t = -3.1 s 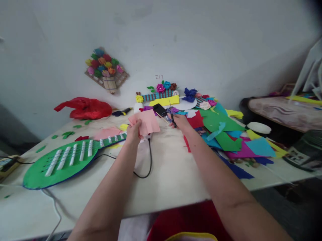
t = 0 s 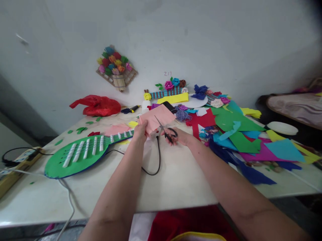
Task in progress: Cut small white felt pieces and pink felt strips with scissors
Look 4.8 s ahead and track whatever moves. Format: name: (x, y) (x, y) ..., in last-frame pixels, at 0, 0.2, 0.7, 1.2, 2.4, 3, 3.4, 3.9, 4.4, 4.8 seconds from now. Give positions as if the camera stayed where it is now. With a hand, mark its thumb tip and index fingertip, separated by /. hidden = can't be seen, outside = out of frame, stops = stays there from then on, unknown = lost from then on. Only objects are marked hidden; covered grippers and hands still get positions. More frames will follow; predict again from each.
left hand: (147, 120)/(147, 120) (146, 120)/(147, 121) (147, 120)/(147, 121) (146, 120)/(147, 120) (147, 120)/(149, 121) (151, 121)/(152, 122) (151, 120)/(152, 122) (150, 119)/(151, 121) (153, 120)/(155, 122) (153, 120)/(154, 121)

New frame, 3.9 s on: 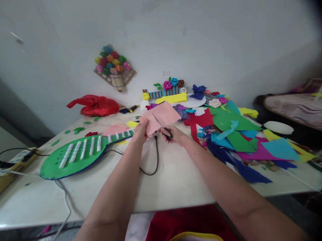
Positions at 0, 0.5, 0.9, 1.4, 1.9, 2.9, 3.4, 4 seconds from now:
pink felt sheet: (157, 118) (159, 121) (157, 121) (153, 125) (156, 125) stops
left hand: (148, 119)/(149, 121) (152, 120)/(153, 122) (151, 120)/(152, 121) (151, 119)/(152, 120) (154, 120)/(155, 121) stops
right hand: (160, 129)/(160, 134) (163, 126)/(163, 134) (162, 127)/(163, 134) (161, 128)/(163, 134) (165, 126)/(162, 132) (165, 124)/(160, 124) (162, 125)/(161, 126) (163, 124)/(164, 131)

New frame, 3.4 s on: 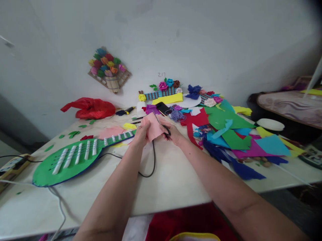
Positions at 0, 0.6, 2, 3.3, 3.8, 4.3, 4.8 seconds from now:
black-handled scissors: (163, 127) (162, 127) (163, 126) (174, 124) (175, 127) (173, 131) (173, 131)
pink felt sheet: (153, 127) (153, 127) (153, 127) (141, 121) (136, 120) (130, 123) (128, 126)
pink felt offcut: hidden hidden hidden (192, 119) (186, 120) stops
left hand: (150, 121)/(151, 122) (151, 122)/(152, 122) (153, 124)/(152, 123) (141, 120)/(139, 119) (136, 118)/(134, 117) (127, 120)/(126, 120) (124, 124)/(123, 126)
right hand: (158, 126)/(157, 127) (159, 125)/(161, 132) (158, 126)/(161, 130) (173, 123)/(177, 124) (178, 130)/(181, 127) (153, 136)/(153, 138) (139, 142)/(140, 144)

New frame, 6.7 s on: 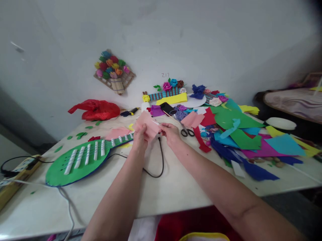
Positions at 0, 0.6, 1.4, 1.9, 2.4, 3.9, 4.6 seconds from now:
pink felt sheet: (148, 125) (133, 125) (153, 130) (154, 131) (155, 132) (157, 132) (158, 133)
small white rolled piece: (156, 123) (149, 137) hidden hidden hidden hidden hidden
left hand: (147, 124)/(145, 123) (131, 124)/(129, 125) (151, 129)/(150, 128) (147, 133)/(147, 130) (144, 133)/(144, 130) (149, 134)/(149, 126) (150, 135)/(150, 128)
right hand: (159, 126)/(162, 125) (152, 137)/(151, 136) (160, 128)/(164, 131) (162, 128)/(163, 127) (166, 128)/(163, 126) (162, 128)/(162, 126) (162, 126)/(166, 129)

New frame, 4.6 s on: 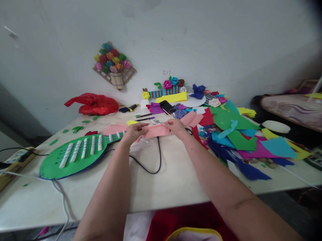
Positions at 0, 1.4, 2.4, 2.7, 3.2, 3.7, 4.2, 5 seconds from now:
pink felt sheet: (156, 131) (154, 130) (155, 130) (155, 131) (153, 131) (154, 134) stops
left hand: (149, 132)/(149, 125) (143, 129)/(144, 128) (150, 126)/(146, 130) (148, 127)/(143, 131) (146, 128)/(143, 132) (148, 126)/(148, 132) (155, 132)/(150, 135) (153, 132)/(148, 135)
right hand: (161, 124)/(164, 127) (158, 125)/(161, 126) (158, 124)/(161, 126) (160, 123)/(163, 126) (161, 123)/(163, 126) (159, 127)/(160, 128) stops

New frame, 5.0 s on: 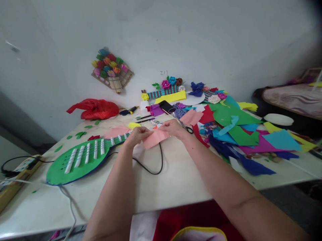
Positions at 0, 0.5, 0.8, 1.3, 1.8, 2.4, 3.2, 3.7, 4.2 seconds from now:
black-handled scissors: (188, 129) (188, 129) (188, 129) (188, 129) (188, 129) (188, 129) (188, 129) (182, 128) (179, 126)
pink felt sheet: (155, 137) (156, 135) (159, 128) (160, 122) (153, 126) (159, 126) (160, 127) (152, 127) (135, 123)
left hand: (153, 133)/(149, 136) (152, 132)/(144, 136) (146, 125)/(142, 133) (157, 119)/(161, 126) (154, 124)/(153, 122) (160, 126)/(159, 127) (161, 127)/(158, 131) (150, 124)/(148, 127) (131, 122)/(131, 122)
right hand: (159, 129)/(160, 130) (161, 127)/(162, 129) (164, 122)/(166, 123) (164, 118)/(165, 119) (162, 118)/(159, 124) (161, 121)/(167, 127) (167, 116)/(167, 123) (183, 130)/(189, 127) (182, 129)/(186, 127)

